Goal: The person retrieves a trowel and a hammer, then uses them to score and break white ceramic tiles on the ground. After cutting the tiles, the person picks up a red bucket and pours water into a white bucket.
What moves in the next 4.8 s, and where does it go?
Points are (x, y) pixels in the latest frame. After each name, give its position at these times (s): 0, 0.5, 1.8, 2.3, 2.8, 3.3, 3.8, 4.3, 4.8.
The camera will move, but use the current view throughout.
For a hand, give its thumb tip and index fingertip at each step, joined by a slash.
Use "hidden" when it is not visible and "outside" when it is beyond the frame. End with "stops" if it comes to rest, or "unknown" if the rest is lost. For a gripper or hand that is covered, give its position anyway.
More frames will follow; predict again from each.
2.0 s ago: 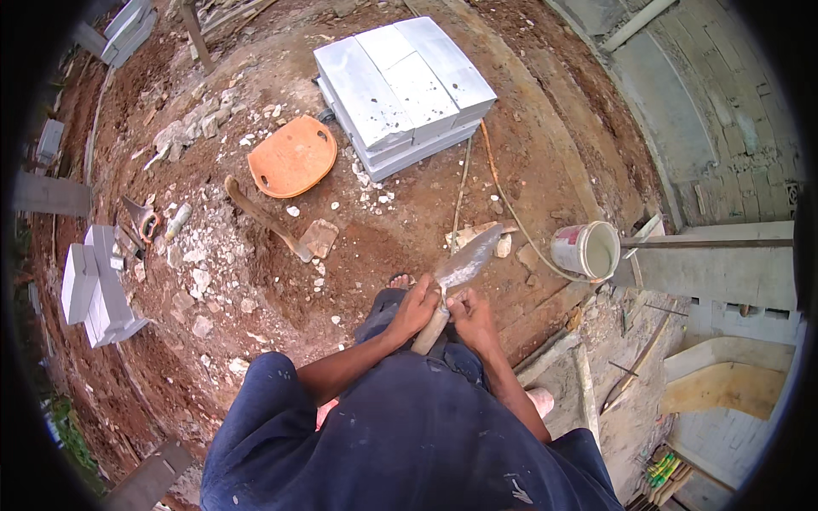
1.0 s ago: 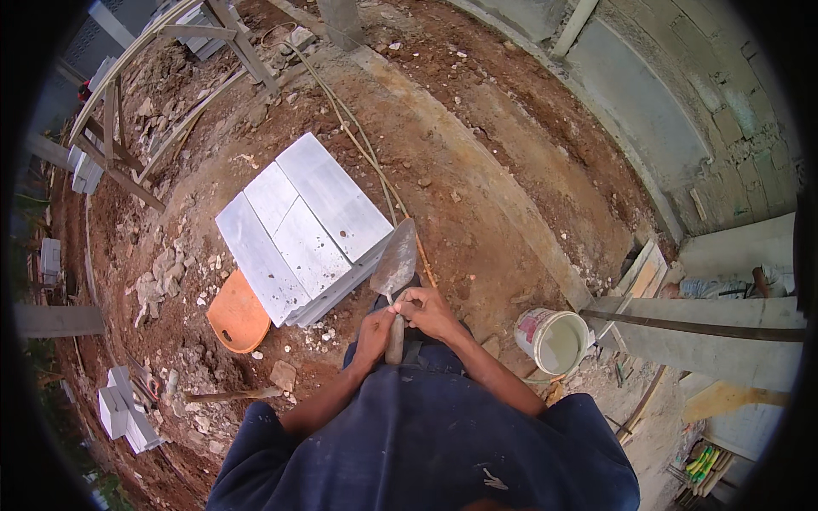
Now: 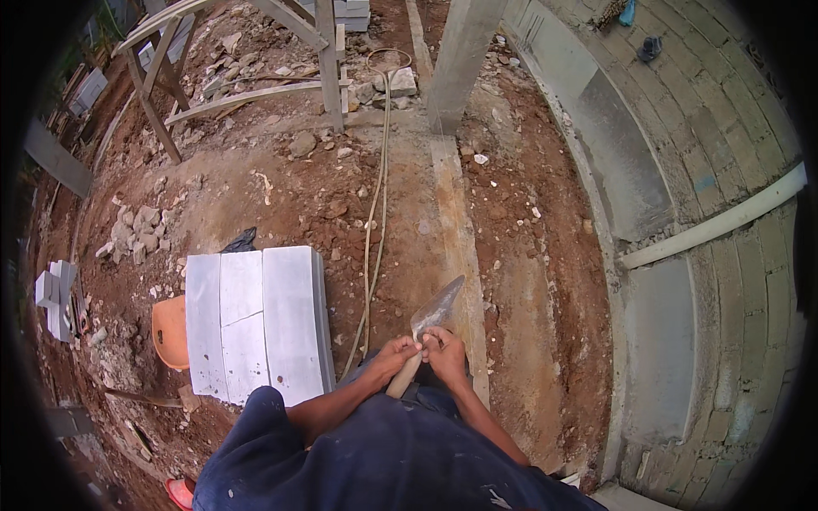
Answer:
pointed steel trowel with wooden handle: (429, 317) (406, 175) (407, 24) (414, 11) outside outside outside stops
left hand: (421, 344)/(419, 353) (410, 197)/(410, 199) (407, 27)/(407, 32) (413, 13)/(412, 17) outside outside outside stops
right hand: (426, 336)/(424, 333) (409, 189)/(407, 190) (437, 34)/(438, 39) (442, 28)/(442, 30) outside outside outside outside outside

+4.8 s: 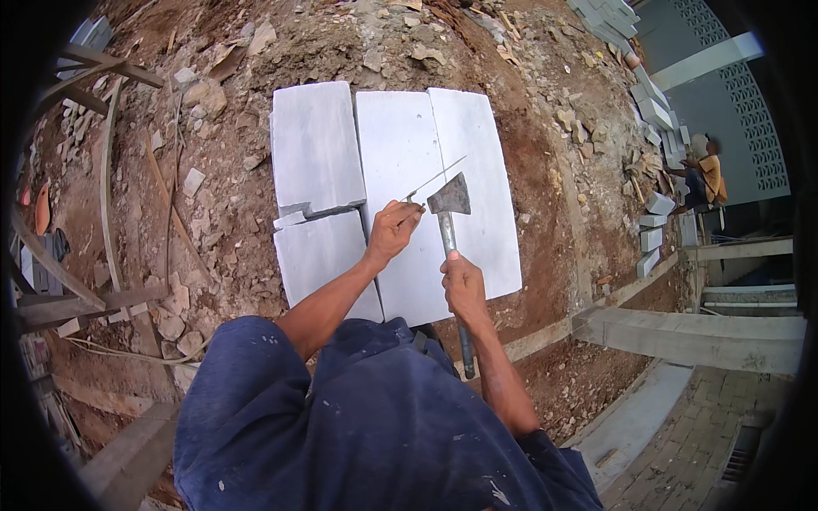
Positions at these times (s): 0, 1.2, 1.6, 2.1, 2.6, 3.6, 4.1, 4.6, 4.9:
pointed steel trowel with wooden handle: (424, 185) (423, 201) (425, 199) (430, 200) (425, 191) (429, 200) stops
hatchet with metal pipe handle: (451, 245) (453, 261) (469, 265) (448, 261) (491, 266) (491, 274) (465, 269) (454, 265) (509, 284)
left hand: (418, 212)/(420, 208) (418, 227)/(422, 221) (420, 223)/(423, 220) (421, 232)/(420, 214) (422, 231)/(419, 216) (421, 238)/(422, 219) stops
right hand: (454, 255)/(443, 276) (454, 272)/(442, 289) (462, 278)/(446, 292) (450, 270)/(446, 291) (481, 277)/(462, 289) (472, 282)/(462, 288) (456, 277)/(457, 292) (451, 276)/(453, 295) (494, 292)/(474, 303)

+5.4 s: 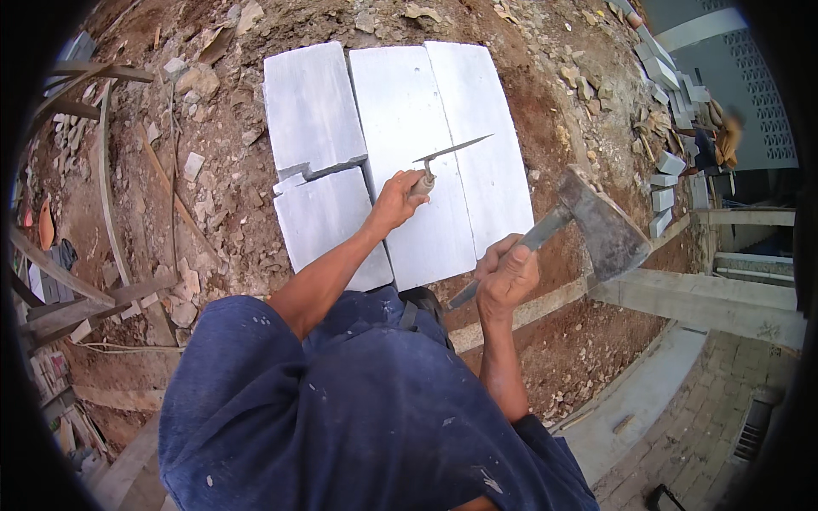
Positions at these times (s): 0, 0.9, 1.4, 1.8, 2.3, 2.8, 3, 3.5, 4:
pointed steel trowel with wooden handle: (437, 155) (441, 155) (443, 158) (441, 155) (442, 157) (440, 155) (443, 157) (442, 152) (428, 141)
hatchet with metal pipe handle: (546, 230) (554, 235) (583, 260) (502, 225) (516, 222) (526, 229) (482, 228) (445, 223) (517, 234)
right hand: (521, 245)/(493, 255) (538, 246)/(500, 265) (554, 272)/(516, 268) (497, 245)/(479, 262) (506, 245)/(483, 264) (509, 249)/(484, 262) (467, 242)/(466, 255) (444, 235)/(448, 258) (490, 245)/(474, 254)

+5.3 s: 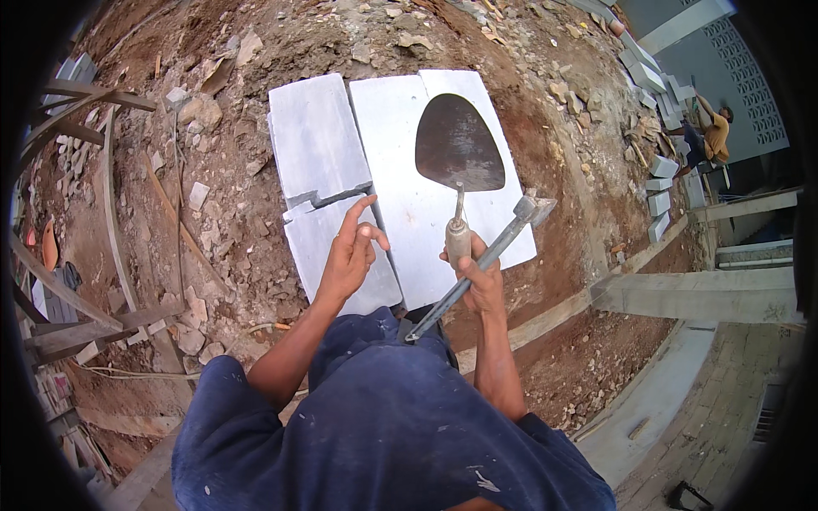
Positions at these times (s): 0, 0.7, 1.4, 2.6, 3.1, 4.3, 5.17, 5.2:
pointed steel trowel with wooden handle: (459, 160) (470, 164) (453, 171) (413, 161) (421, 170) (444, 173) (472, 205) (475, 205)
hatchet with metal pipe handle: (492, 253) (498, 257) (494, 262) (430, 228) (480, 236) (466, 239) stops
left hand: (372, 229)/(372, 203) (434, 228)/(432, 216) (450, 224)/(448, 215) (405, 194)/(407, 192) (413, 200)/(413, 195) (423, 211)/(426, 204) (429, 214)/(434, 208) (430, 215)/(435, 209)
right hand: (464, 260)/(453, 231) (464, 262)/(458, 238) (456, 263)/(458, 237) (407, 226)/(408, 210) (458, 236)/(459, 240) (462, 249)/(469, 267) (463, 252)/(465, 272) (461, 252)/(463, 273)

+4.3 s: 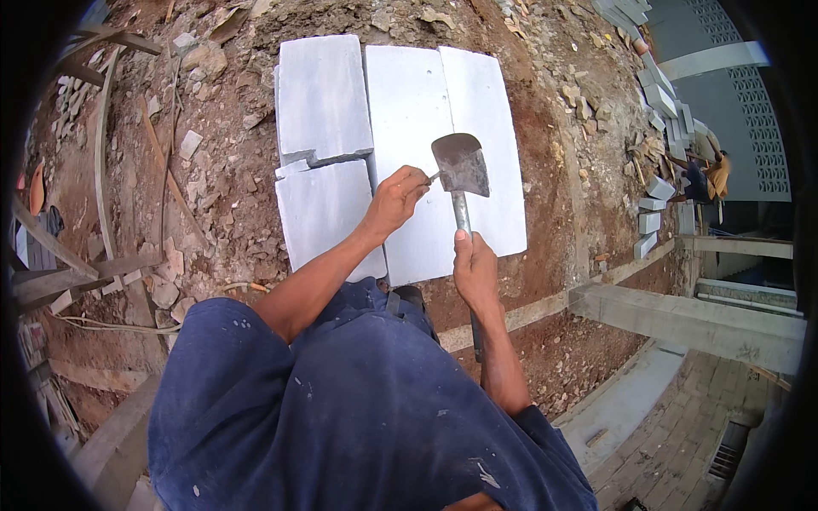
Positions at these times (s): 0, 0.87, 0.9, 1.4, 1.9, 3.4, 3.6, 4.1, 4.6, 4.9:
pointed steel trowel with wooden handle: (450, 153) (473, 191) (476, 191) (485, 189) (480, 184) (466, 166) (455, 162) (461, 164) (462, 162) (466, 175)
hatchet with metal pipe handle: (463, 224) (462, 227) (460, 226) (454, 226) (454, 225) (453, 231) (475, 217) (474, 220) (462, 226) (503, 243)
left hand: (422, 189)/(426, 182) (428, 193)/(434, 188) (429, 193)/(435, 188) (434, 196)/(437, 190) (439, 202)/(432, 192) (437, 191)/(427, 193) stops
right hand: (458, 233)/(460, 252) (458, 236)/(456, 257) (456, 236)/(454, 257) (451, 236)/(449, 251) (450, 231)/(449, 253) (448, 240)/(451, 261) (472, 234)/(464, 255) (470, 236)/(464, 259) (456, 242)/(454, 268) (479, 255)/(469, 264)

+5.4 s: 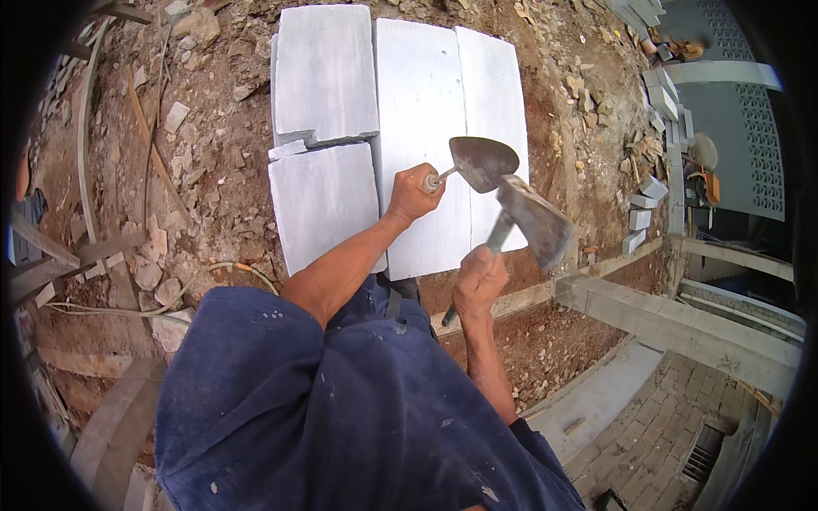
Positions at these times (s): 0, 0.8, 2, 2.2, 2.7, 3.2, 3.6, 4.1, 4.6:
pointed steel trowel with wooden handle: (472, 162) (464, 158) (469, 156) (466, 155) (469, 156) (427, 117) (407, 127) (443, 220) (417, 207)
hatchet with metal pipe handle: (500, 233) (575, 253) (457, 240) (518, 235) (479, 247) (451, 211) (447, 194) stops
left hand: (443, 180)/(433, 181) (438, 174)/(427, 177) (442, 178)/(431, 180) (438, 173)/(428, 176) (440, 183)/(432, 180) (418, 189)/(414, 173) (404, 207)/(413, 192) (417, 252)/(417, 224) (332, 348)/(329, 344)
right hand: (482, 252)/(467, 255) (557, 268)/(514, 267) (454, 247)/(450, 269) (498, 247)/(472, 259) (471, 263)/(460, 284) (439, 212)/(442, 219) (403, 235)/(411, 199) (396, 242)/(399, 220) (401, 230)/(406, 211)

